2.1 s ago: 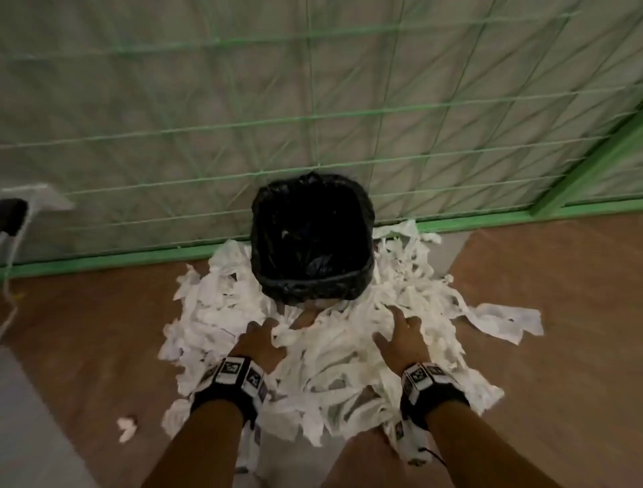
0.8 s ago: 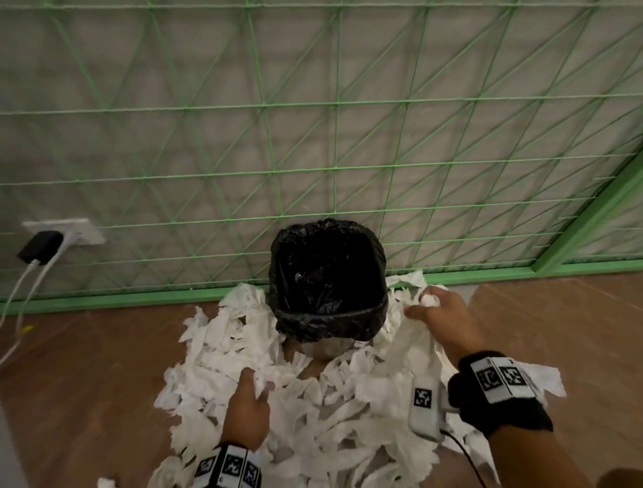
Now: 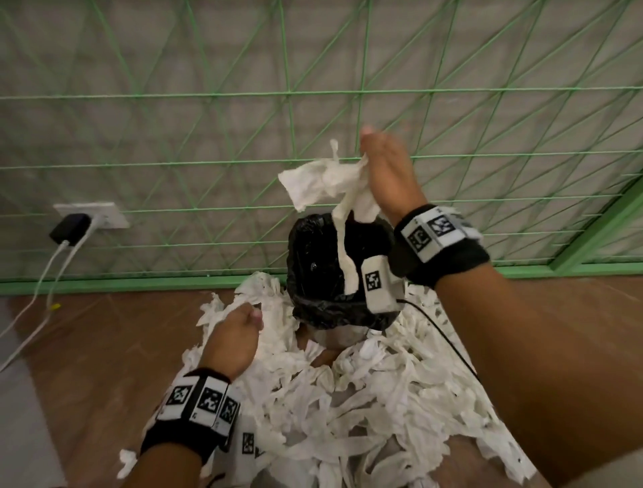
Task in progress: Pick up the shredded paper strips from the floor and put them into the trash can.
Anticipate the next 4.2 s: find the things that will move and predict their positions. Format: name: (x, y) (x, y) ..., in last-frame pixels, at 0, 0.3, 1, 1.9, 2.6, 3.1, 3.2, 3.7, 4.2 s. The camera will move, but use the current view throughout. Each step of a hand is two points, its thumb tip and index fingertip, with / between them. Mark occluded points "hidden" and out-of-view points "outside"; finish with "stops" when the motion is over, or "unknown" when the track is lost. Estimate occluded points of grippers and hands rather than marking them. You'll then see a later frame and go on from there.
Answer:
bunch of white paper strips: (330, 186) (357, 282) (357, 282) (357, 282) hidden hidden hidden hidden hidden
small white paper scrap: (255, 317) (283, 232) hidden hidden hidden hidden hidden hidden hidden
white paper strip: hidden hidden hidden (443, 320) (346, 276) (348, 290) (348, 290) hidden hidden
long white paper strip: hidden hidden hidden hidden (250, 346) (262, 264) (268, 243) (353, 253) (340, 280)
left hand: (255, 313)/(261, 327) (265, 231)/(281, 209) (352, 252)/(339, 239) (270, 382)/(274, 370) (243, 361)/(253, 351) (270, 226)/(272, 233) (286, 179)/(286, 182) (346, 253)/(353, 246) (266, 297)/(261, 293)
right hand: (365, 127)/(353, 157) (334, 259)/(341, 263) (396, 401)/(394, 387) (443, 286)/(441, 282) (344, 238)/(339, 240) (435, 259)/(427, 258) (439, 297)/(436, 299) (430, 389)/(431, 388) (427, 347)/(432, 354)

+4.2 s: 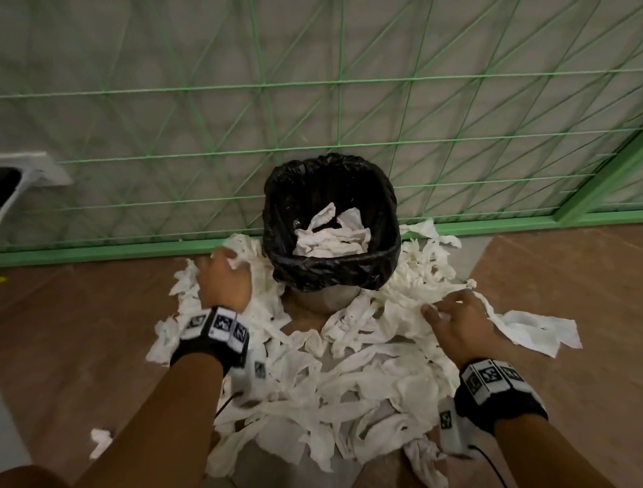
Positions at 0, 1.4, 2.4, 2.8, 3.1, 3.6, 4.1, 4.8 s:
bunch of long white paper strips: hidden hidden (418, 316) (430, 267) (442, 208) (390, 213) (340, 219) (357, 230)
crumpled white paper strip: hidden hidden hidden hidden hidden hidden (221, 312) (219, 223)
left hand: (241, 258)/(236, 255) (208, 272)/(214, 277) (240, 255)/(241, 256) (270, 343)/(270, 341) (253, 330)/(254, 328) (228, 319)/(227, 321) (222, 313)/(222, 308) (213, 186)/(217, 184)
right hand: (425, 305)/(429, 313) (328, 200)/(352, 220) (409, 314)/(418, 322) (441, 235)/(448, 225) (477, 135)/(471, 146) unknown

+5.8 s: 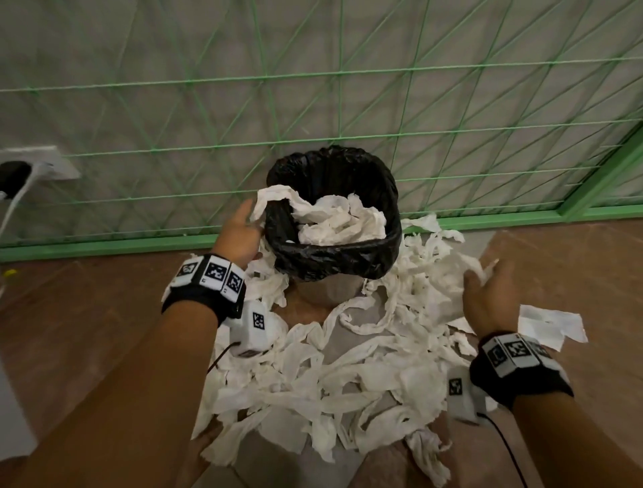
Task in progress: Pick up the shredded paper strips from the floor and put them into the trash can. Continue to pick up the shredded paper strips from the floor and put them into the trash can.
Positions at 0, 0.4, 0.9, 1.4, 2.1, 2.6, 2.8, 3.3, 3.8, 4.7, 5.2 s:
crumpled white paper strip: (286, 199) (304, 210) (320, 220) hidden hidden hidden hidden hidden hidden hidden hidden
long narrow white paper strip: (470, 272) hidden hidden hidden (341, 185) (341, 185) (341, 185) (341, 185) (341, 185) hidden hidden
small white paper scrap: hidden hidden hidden hidden hidden hidden (429, 293) (471, 64) hidden hidden hidden
clump of white paper strips: hidden hidden hidden hidden hidden hidden hidden hidden (256, 329) (330, 170) (327, 187)
thin white paper strip: hidden hidden hidden hidden hidden hidden hidden hidden hidden (418, 330) (467, 180)

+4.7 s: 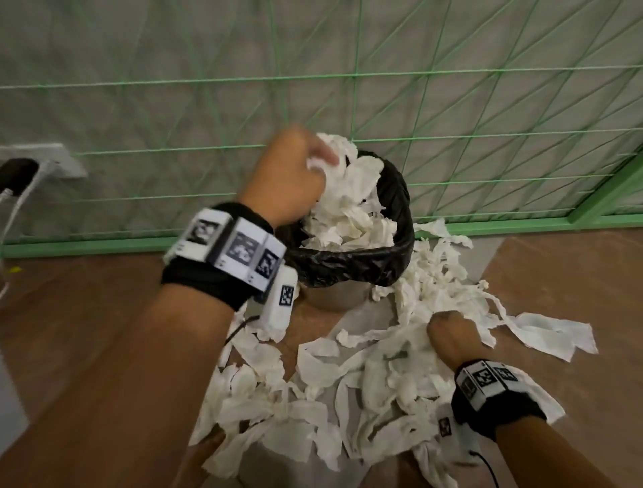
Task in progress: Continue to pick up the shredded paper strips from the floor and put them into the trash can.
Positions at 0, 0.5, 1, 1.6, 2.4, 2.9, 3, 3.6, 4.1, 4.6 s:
clump of white paper strips: (347, 176) (343, 193) (343, 193) hidden hidden hidden hidden hidden hidden hidden
thin white paper strip: (427, 337) (486, 188) (375, 122) (338, 198) (338, 198) (338, 198) (338, 198) hidden hidden hidden
white paper strip: hidden hidden hidden hidden (501, 251) (420, 76) (376, 123) (340, 202) hidden hidden
bunch of white paper strips: hidden hidden hidden hidden (267, 305) (256, 312) (245, 307) (246, 221) (330, 177) (317, 182)
torn white paper pieces: hidden (512, 399) (512, 399) (512, 399) (512, 399) (512, 399) (512, 399) (512, 399) (504, 316) (498, 252)
left hand: (312, 169)/(340, 159) (310, 209)/(325, 208) (287, 211)/(311, 215) (282, 388)/(279, 370) (273, 293)/(276, 300) (252, 299)/(260, 302) (251, 298)/(257, 306) (242, 205)/(241, 190) (324, 208)/(347, 182) (275, 208)/(293, 204)
right hand: (439, 324)/(433, 334) (500, 148)/(510, 153) (389, 6)/(386, 38) (503, 293)/(509, 283) (524, 212)/(524, 225) (431, 42)/(426, 29) (393, 64)/(390, 45) (452, 256)/(459, 266) (465, 386)/(476, 363) (514, 238)/(510, 232)

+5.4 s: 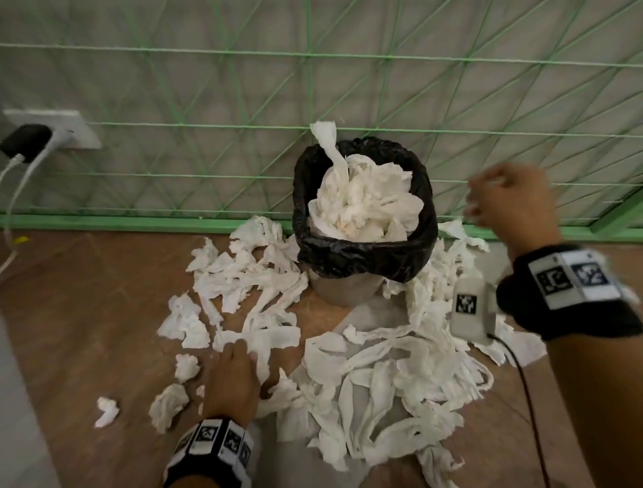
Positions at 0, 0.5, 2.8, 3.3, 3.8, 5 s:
white paper strip: (256, 340) (264, 251) (351, 206) hidden hidden hidden
wide white paper strip: (547, 344) (547, 344) (546, 339) (522, 280) (483, 89) hidden
white paper strip: hidden hidden (289, 356) (290, 338) (285, 359) (367, 205)
left hand: (250, 351)/(247, 345) (268, 226)/(264, 227) (272, 351)/(264, 344) (265, 326)/(276, 304) (264, 332)/(274, 338) (357, 186)/(355, 184)
right hand: (469, 187)/(465, 189) (444, 347)/(427, 345) (478, 345)/(492, 345) (529, 258)/(523, 265) outside/(521, 4) (417, 368)/(438, 370)

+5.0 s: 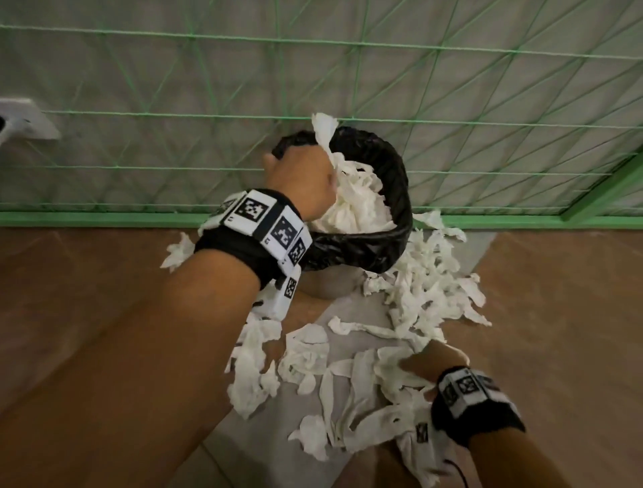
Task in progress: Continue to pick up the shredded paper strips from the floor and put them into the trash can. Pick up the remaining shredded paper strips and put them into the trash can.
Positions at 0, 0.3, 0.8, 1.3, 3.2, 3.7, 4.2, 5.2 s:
white paper strip: (340, 196) (305, 199) (305, 199) (305, 199) hidden hidden hidden hidden
bunch of long white paper strips: hidden hidden (371, 400) (371, 400) hidden hidden hidden (341, 180)
left hand: (332, 177)/(330, 176) (281, 169)/(286, 152) (255, 369)/(258, 359) (229, 310)/(233, 323) unknown
right hand: (396, 358)/(417, 359) (395, 369)/(401, 365) (416, 301)/(422, 306) (428, 64)/(409, 88) unknown

